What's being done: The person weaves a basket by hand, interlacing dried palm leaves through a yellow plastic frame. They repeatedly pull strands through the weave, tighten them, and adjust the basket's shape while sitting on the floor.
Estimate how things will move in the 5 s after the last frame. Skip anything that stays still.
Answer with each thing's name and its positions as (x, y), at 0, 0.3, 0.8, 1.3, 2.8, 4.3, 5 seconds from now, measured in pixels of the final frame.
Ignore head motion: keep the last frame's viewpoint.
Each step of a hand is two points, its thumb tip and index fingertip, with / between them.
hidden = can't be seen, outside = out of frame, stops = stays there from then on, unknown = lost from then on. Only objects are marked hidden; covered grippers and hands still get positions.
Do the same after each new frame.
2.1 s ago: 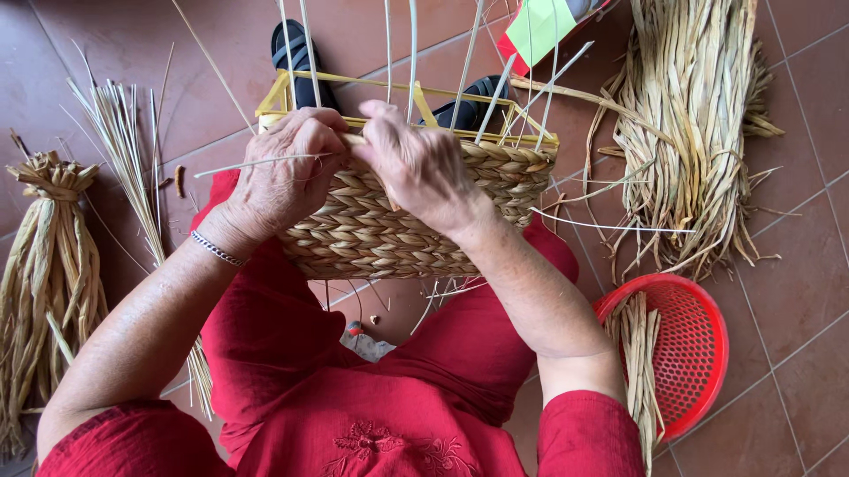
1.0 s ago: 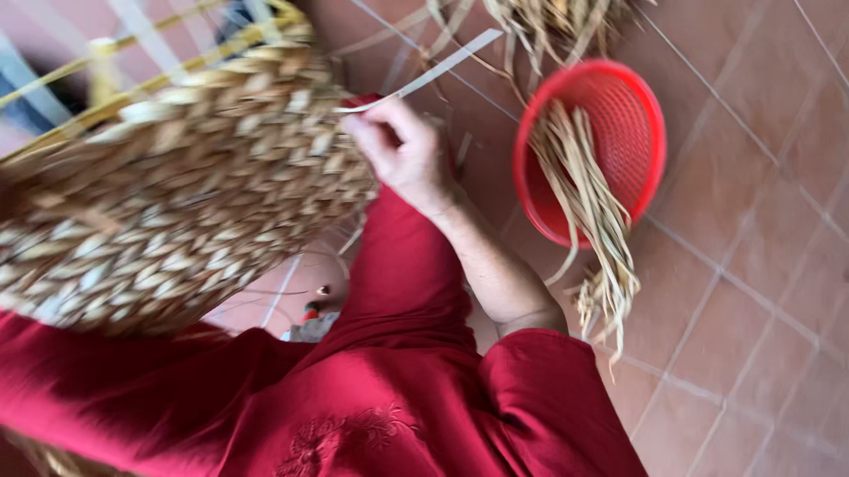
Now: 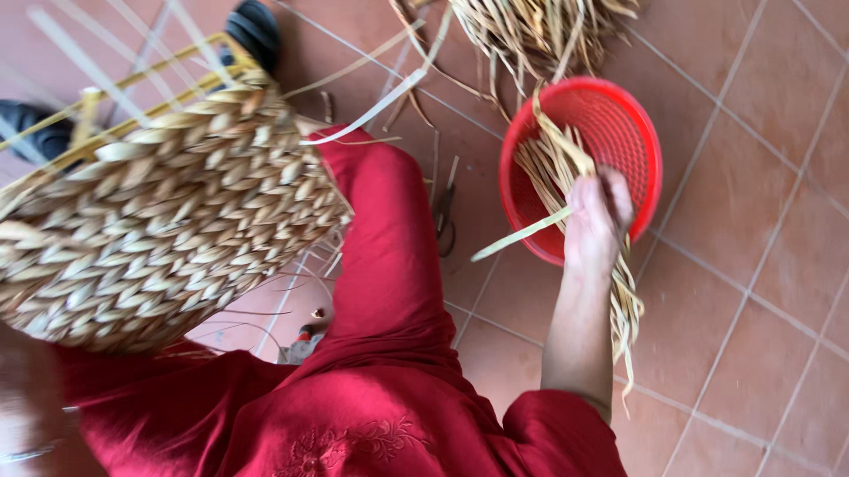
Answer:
woven basket with yellow frame: (166, 212) (116, 193) (116, 193) (103, 178) (112, 179) (127, 207) (132, 210)
dried palm leaf strand: (578, 179) (358, 275) (338, 211) (261, 152) (292, 163) (248, 207) (240, 217)
left hand: (70, 283)/(62, 261) (249, 297)/(272, 236) (241, 204)/(234, 197) (10, 148)/outside outside (32, 174)/(26, 173) unknown
right hand: (590, 178)/(591, 167) (418, 272)/(423, 260) (166, 220)/(133, 201) (35, 109)/(41, 100) (49, 121)/outside (234, 142)/(244, 143) (535, 205)/(542, 182)

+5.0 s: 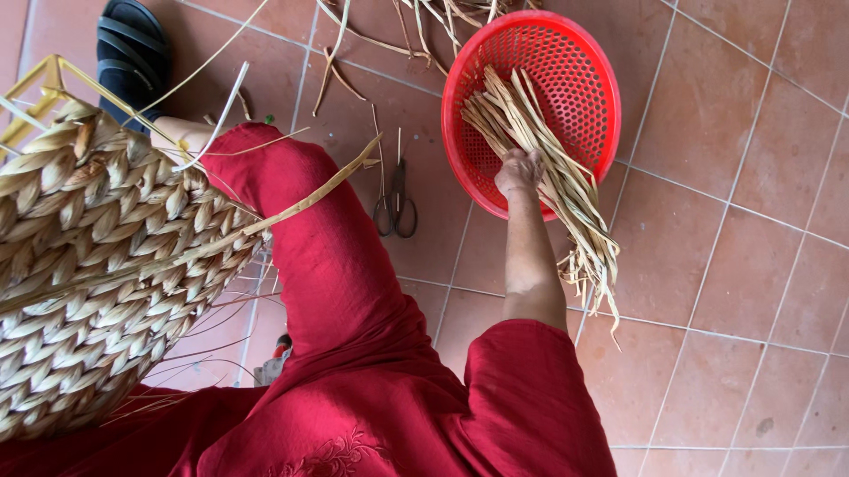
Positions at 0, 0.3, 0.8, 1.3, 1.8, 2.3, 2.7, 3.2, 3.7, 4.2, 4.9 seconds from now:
woven basket with yellow frame: (77, 260) (81, 260) (70, 236) (25, 234) (56, 226) (68, 219) (18, 242) (53, 230) (65, 229) (91, 215) (83, 225)
dried palm leaf strand: (194, 240) (193, 244) (136, 210) (226, 180) (247, 169) (232, 125) (179, 133) (105, 145) (71, 176) (113, 135) (113, 127)
dried palm leaf strand: (517, 143) (506, 92) (183, 110) (129, 92) (168, 126) (166, 109) (104, 77) (118, 49) (149, 23) (186, 120) (275, 133)
right hand: (502, 158)/(505, 132) (500, 95)/(512, 76) (85, 127)/(57, 111) outside outside (38, 187)/(21, 174) outside outside outside/(5, 125) (201, 132)/(183, 114) outside

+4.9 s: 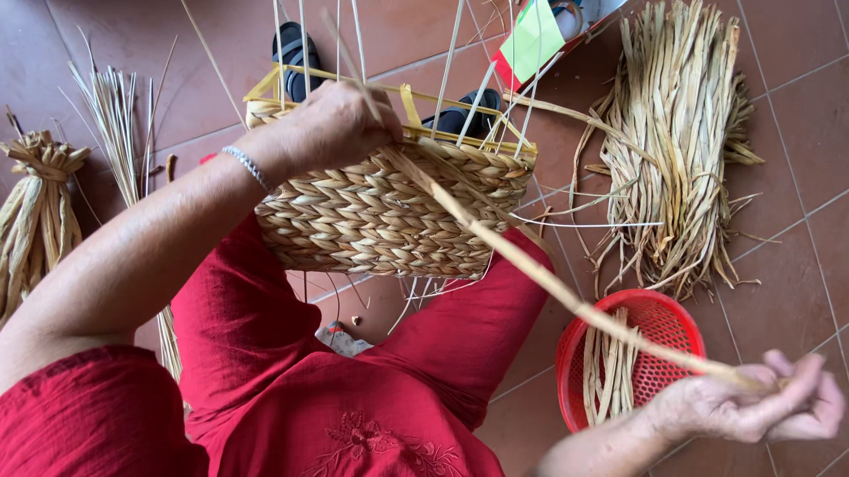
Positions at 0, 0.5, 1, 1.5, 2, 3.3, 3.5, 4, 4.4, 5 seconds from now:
woven basket with yellow frame: (391, 205) (384, 193) (383, 192) (385, 199) (381, 197) (380, 197) (382, 197) (379, 192) (381, 199) (383, 201)
dried palm leaf strand: (471, 192) (490, 203) (489, 201) (489, 198) (497, 199) (497, 205) (494, 197) (499, 198) (491, 197) (461, 183)
dried palm leaf strand: (564, 294) (409, 206) (433, 198) (421, 197) (420, 187) (423, 192) (425, 191) (322, 81) (216, 21) (272, 66)
left hand: (390, 136)/(398, 137) (379, 162)/(393, 139) (364, 161)/(380, 147) (383, 105)/(377, 111) (381, 142)/(402, 143) (363, 135)/(382, 133) (361, 131)/(371, 134) (340, 80)/(326, 61) (364, 131)/(370, 121) (397, 135)/(379, 108)
right hand: (756, 370)/(791, 348) (385, 173)/(381, 150) (413, 159)/(414, 146) (398, 161)/(400, 143) (401, 148)/(400, 134) (392, 153)/(395, 134) (390, 152)/(392, 127) (402, 156)/(405, 136) (400, 150)/(398, 122) (428, 108)/(425, 100)

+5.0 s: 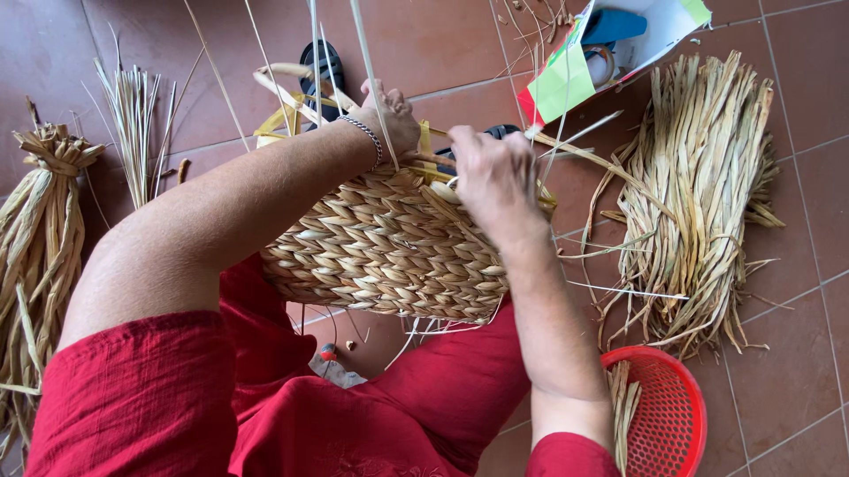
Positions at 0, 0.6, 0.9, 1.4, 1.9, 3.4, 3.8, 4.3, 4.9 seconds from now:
dried palm leaf strand: (299, 90) (302, 92) (325, 99) (364, 113) (338, 103) (513, 164) (537, 191) (560, 189) (545, 260)
left hand: (416, 168)/(402, 139) (428, 176)/(403, 136) (390, 111)/(409, 111) (412, 195)/(415, 186) (479, 183)/(463, 183) (385, 155)/(391, 141) (370, 161)/(377, 144) (382, 133)/(399, 134) (421, 162)/(401, 158)
right hand: (452, 152)/(450, 143) (461, 179)/(443, 172) (462, 178)/(458, 175) (467, 167)/(486, 181) (495, 204)/(500, 195) (533, 177)/(532, 174) (601, 203)/(597, 194) (629, 152)/(553, 173) (545, 180)/(577, 151)

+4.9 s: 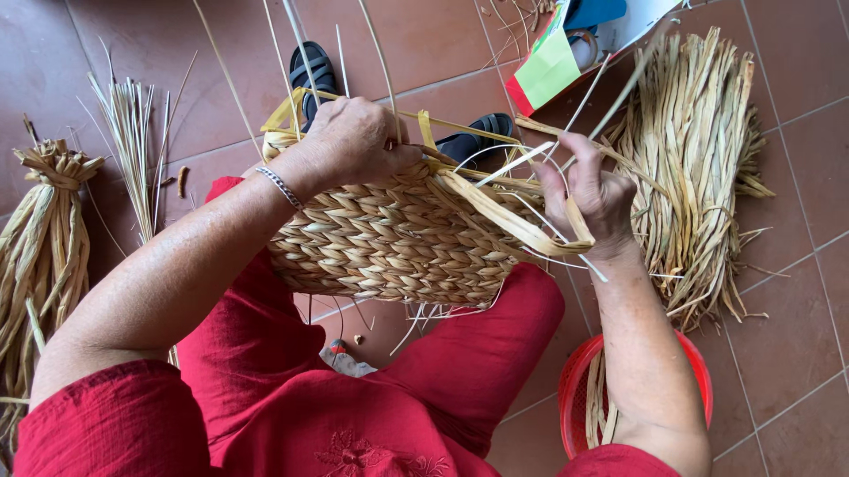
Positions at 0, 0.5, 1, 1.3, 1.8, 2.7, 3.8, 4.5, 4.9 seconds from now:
woven basket with yellow frame: (398, 225) (395, 225) (393, 225) (398, 231) (399, 233) (399, 233) (399, 235) (394, 235) (400, 246)
dried palm leaf strand: (544, 241) (552, 231) (554, 235) (535, 368) (549, 379) (581, 334) (572, 327) (597, 304) (628, 340)
left hand: (417, 154)/(397, 152) (379, 150)/(382, 151) (383, 166)/(401, 158) (402, 210)/(395, 187) (401, 214)/(399, 179) (390, 212)/(392, 198) (406, 215)/(395, 193) (387, 185)/(389, 182) (387, 166)/(377, 173)
right hand: (539, 164)/(568, 133) (550, 187)/(562, 165) (554, 207)/(564, 192) (561, 244)/(563, 223) (575, 241)/(560, 266) (528, 247)/(544, 221) (541, 226)/(552, 220) (723, 307)/(738, 307) (767, 435)/(805, 424)

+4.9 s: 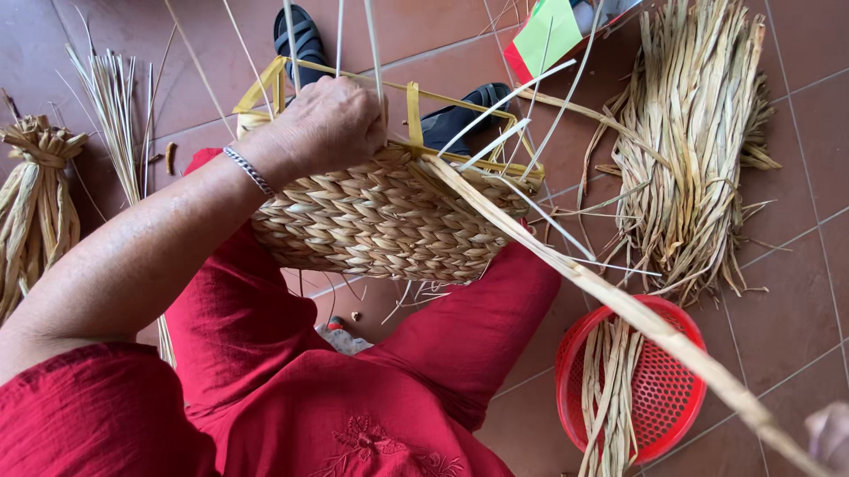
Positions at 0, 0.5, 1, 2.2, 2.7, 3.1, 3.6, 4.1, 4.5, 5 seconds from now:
dried palm leaf strand: hidden hidden hidden hidden (491, 231) (479, 231) (464, 230) (456, 217) (481, 238) (472, 227)
dried palm leaf strand: (617, 302) (568, 282) (531, 183) (559, 229) (554, 170) (574, 170) (578, 182) (565, 260) (532, 221) (524, 210)
left hand: (369, 121)/(359, 129) (386, 133)/(396, 128) (365, 108)/(364, 107) (424, 183)/(449, 150) (448, 185)/(456, 144) (446, 190)/(451, 174) (429, 193)/(431, 184) (449, 144)/(440, 140) (454, 145)/(446, 124) (462, 160)/(469, 154)
right hand: (750, 388)/(787, 378) (607, 370)/(686, 343) (443, 229)/(458, 191) (553, 227)/(568, 226) (546, 198)/(556, 190) (473, 162)/(481, 149) (460, 162)/(483, 167) (493, 236)/(491, 229) (543, 231)/(549, 239) (478, 249)/(495, 224)

